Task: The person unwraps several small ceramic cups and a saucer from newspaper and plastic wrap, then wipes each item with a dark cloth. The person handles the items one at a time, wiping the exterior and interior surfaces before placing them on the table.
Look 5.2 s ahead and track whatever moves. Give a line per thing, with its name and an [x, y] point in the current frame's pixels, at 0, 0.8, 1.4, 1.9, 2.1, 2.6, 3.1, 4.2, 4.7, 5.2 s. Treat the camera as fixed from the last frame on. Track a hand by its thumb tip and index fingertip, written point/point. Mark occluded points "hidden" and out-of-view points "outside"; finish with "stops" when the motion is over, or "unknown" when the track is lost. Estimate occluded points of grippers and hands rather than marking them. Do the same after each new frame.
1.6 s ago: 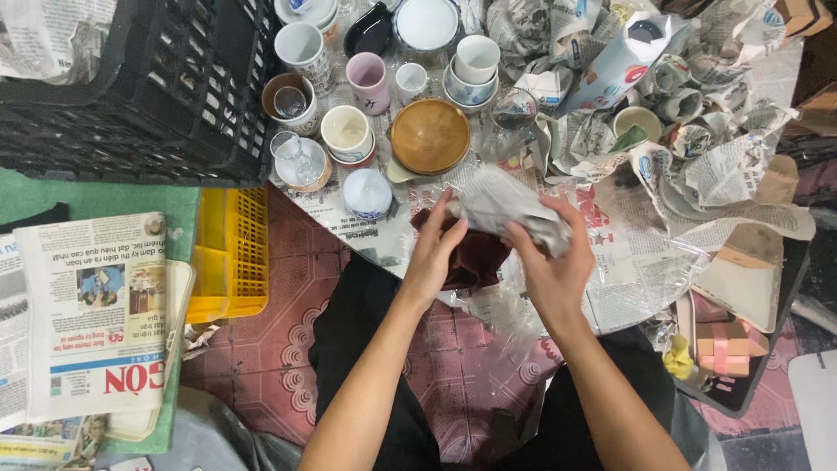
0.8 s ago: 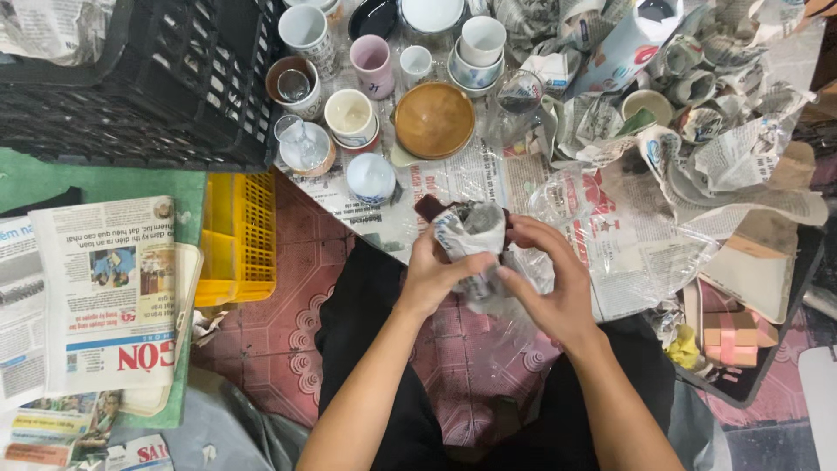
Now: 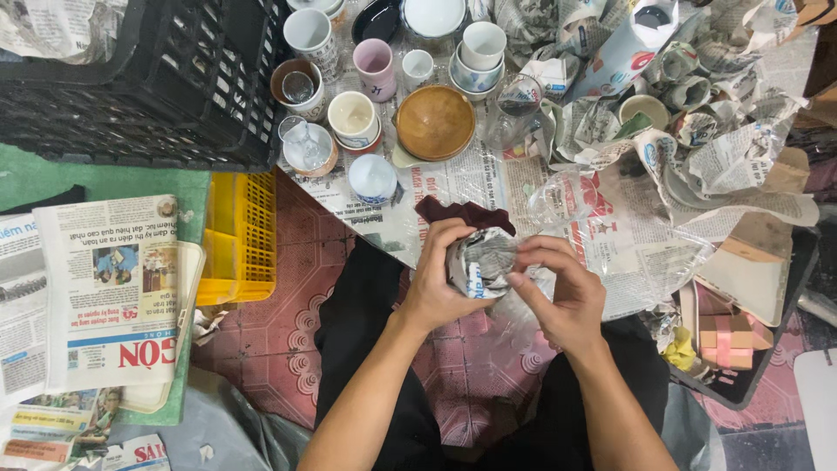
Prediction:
blue ceramic cup: hidden [478, 272] [494, 268] [469, 254] [468, 252] [474, 252] [496, 250] [520, 255] [510, 256] [510, 252]
crumpled newspaper cup wrapper: [481, 263] [488, 261] [476, 264] [493, 286] [491, 288] [480, 294] [453, 242] [409, 251] outside [52, 50]
clear plastic wrap: [521, 298] [528, 289] [568, 241] [564, 237] [559, 238] [549, 262] [558, 208] stops
left hand: [498, 292]/[469, 230] [497, 293]/[467, 226] [485, 288]/[484, 248] [448, 235]/[475, 233] [439, 231]/[470, 230] [447, 232]/[474, 230] [445, 242]/[472, 230] [378, 233]/[376, 199] [31, 29]/[36, 15] unknown
right hand: [512, 280]/[520, 262] [519, 276]/[519, 258] [571, 225]/[573, 220] [567, 221]/[572, 216] [558, 224]/[569, 210] [531, 254]/[548, 242] [479, 281]/[507, 230] [500, 289]/[517, 238] [490, 294]/[504, 239] [488, 290]/[509, 231]

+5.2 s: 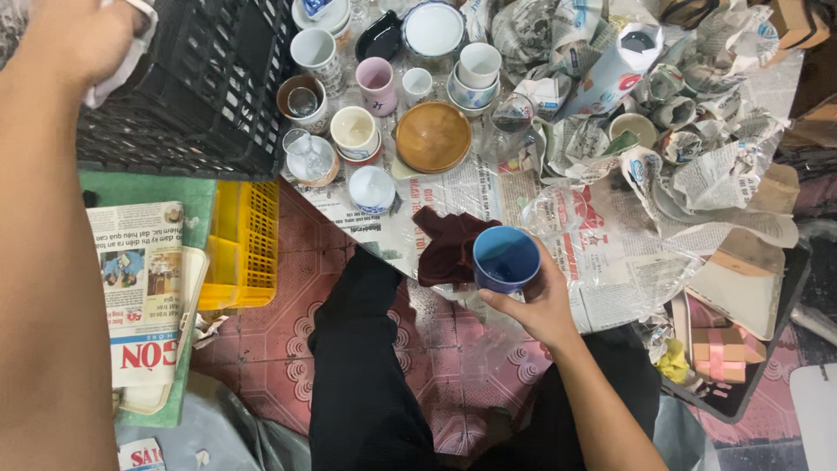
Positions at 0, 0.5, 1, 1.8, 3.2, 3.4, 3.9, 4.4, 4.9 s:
blue ceramic cup: [505, 259] [498, 260] [505, 254] [438, 245] [459, 276] [461, 276] [485, 271] [469, 263] [456, 264]
crumpled newspaper cup wrapper: [73, 71] [126, 71] [106, 82] stops
dark maroon cloth: [447, 246] [447, 246] [447, 246] [477, 245] [483, 278] [487, 264] [481, 291] [476, 290] [474, 277]
right hand: [483, 296]/[504, 238] [478, 297]/[502, 236] [480, 286]/[508, 228] [486, 258]/[494, 222] [530, 297]/[538, 275] [483, 325]/[490, 285] [472, 318]/[466, 287] [466, 297]/[465, 284] [464, 300]/[470, 286]

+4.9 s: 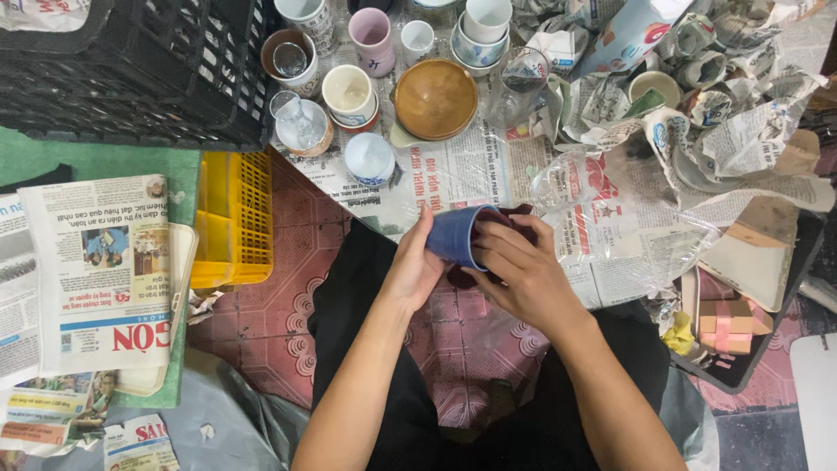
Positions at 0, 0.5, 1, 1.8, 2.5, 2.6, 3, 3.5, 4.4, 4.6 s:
blue ceramic cup: [462, 237] [473, 247] [476, 246] [480, 244] [493, 238] [492, 237] [485, 240] [476, 242] [471, 241] [480, 241]
dark maroon cloth: [494, 251] [502, 242] [519, 233] [517, 233] [498, 263] [497, 262] [503, 249] [516, 235] stops
left hand: [424, 210]/[455, 209] [449, 216]/[461, 234] [454, 219]/[465, 227] [471, 233]/[473, 222] [483, 256]/[481, 217] [485, 260]/[482, 220] [475, 239]/[475, 200] [457, 220]/[467, 222] [441, 200]/[467, 208] [442, 209]/[471, 208]
right hand: [470, 274]/[477, 259] [480, 282]/[469, 269] [475, 284]/[469, 269] [479, 281]/[474, 271] [494, 270]/[484, 262] [496, 268]/[484, 259] [483, 273]/[476, 259] [478, 280]/[467, 261] [501, 278]/[485, 256] [491, 280]/[490, 258]

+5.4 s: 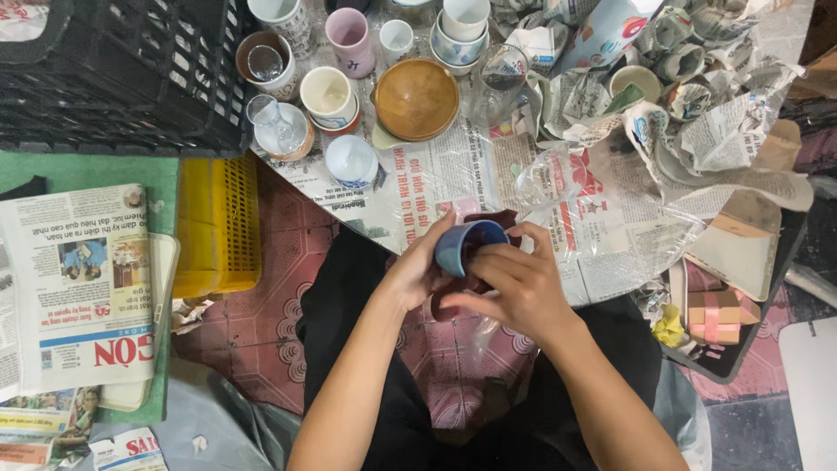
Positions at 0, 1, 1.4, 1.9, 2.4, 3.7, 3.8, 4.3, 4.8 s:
dark maroon cloth: [471, 272] [465, 273] [450, 290] [459, 276] [451, 284] [464, 277] [466, 279] [454, 290] [470, 281]
left hand: [446, 212]/[469, 240] [460, 248]/[458, 217] [437, 210]/[476, 231] [459, 243]/[462, 222] [437, 208]/[468, 226] [459, 253]/[459, 221] [464, 266]/[459, 224] [433, 218]/[461, 228] [466, 267]/[462, 227]
right hand: [450, 300]/[474, 273] [481, 273]/[486, 265] [473, 284]/[477, 273] [484, 264]/[484, 258] [476, 273]/[477, 265] [486, 263]/[486, 257] [487, 263]/[486, 258] [474, 283]/[474, 273] [490, 262]/[489, 262]

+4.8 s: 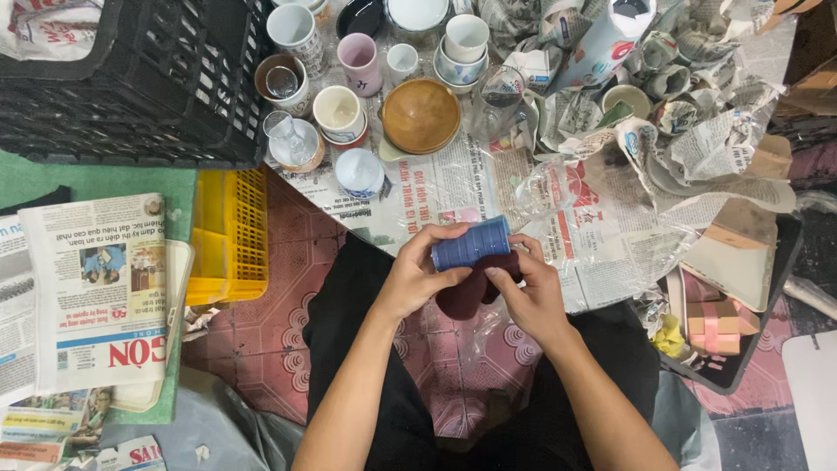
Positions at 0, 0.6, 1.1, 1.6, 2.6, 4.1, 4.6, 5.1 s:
blue ceramic cup: [471, 245] [469, 251] [477, 261] [488, 275] [461, 234] [469, 246] [469, 242] [403, 181]
dark maroon cloth: [471, 288] [473, 289] [508, 277] [530, 271] [478, 267] [494, 275] [498, 272] [492, 259]
left hand: [468, 274]/[464, 235] [466, 276]/[470, 238] [483, 295]/[483, 238] [472, 306]/[483, 245] [463, 258]/[454, 210] [487, 272]/[452, 214] [488, 267]/[448, 203] [424, 201]/[386, 157]
right hand: [490, 270]/[489, 269] [494, 272]/[492, 272] [518, 241]/[520, 242] [523, 217]/[514, 215] [464, 273]/[490, 207] [517, 231]/[499, 240] [510, 232]/[495, 235] [513, 232]/[496, 234]

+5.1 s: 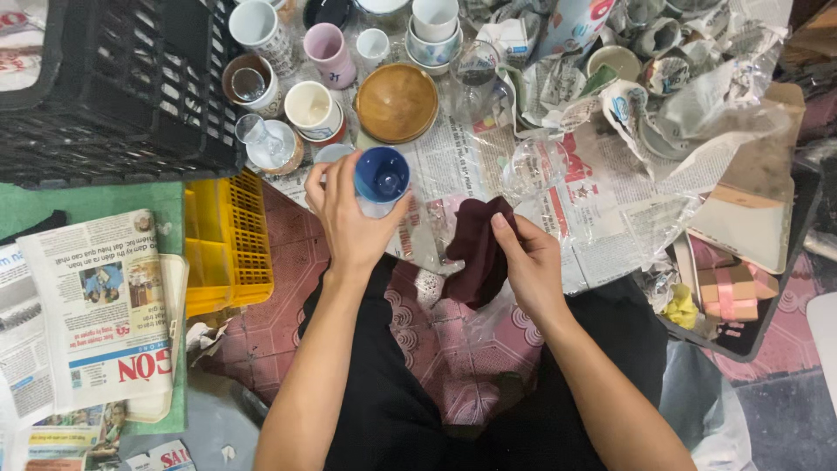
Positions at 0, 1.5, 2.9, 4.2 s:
dark maroon cloth: [479, 250] [471, 229] [463, 227] [484, 246]
clear plastic wrap: [531, 177] [524, 219] [533, 182] [533, 182]
newspaper-wrapped saucer: [660, 135] [660, 135] [667, 135] [697, 140]
left hand: [405, 195]/[359, 153] [450, 228]/[443, 204] [455, 241]/[451, 227] [501, 277]/[483, 255]
right hand: [497, 220]/[482, 223] [561, 208]/[553, 209] [691, 140]/[721, 119] [713, 158]/[738, 141]

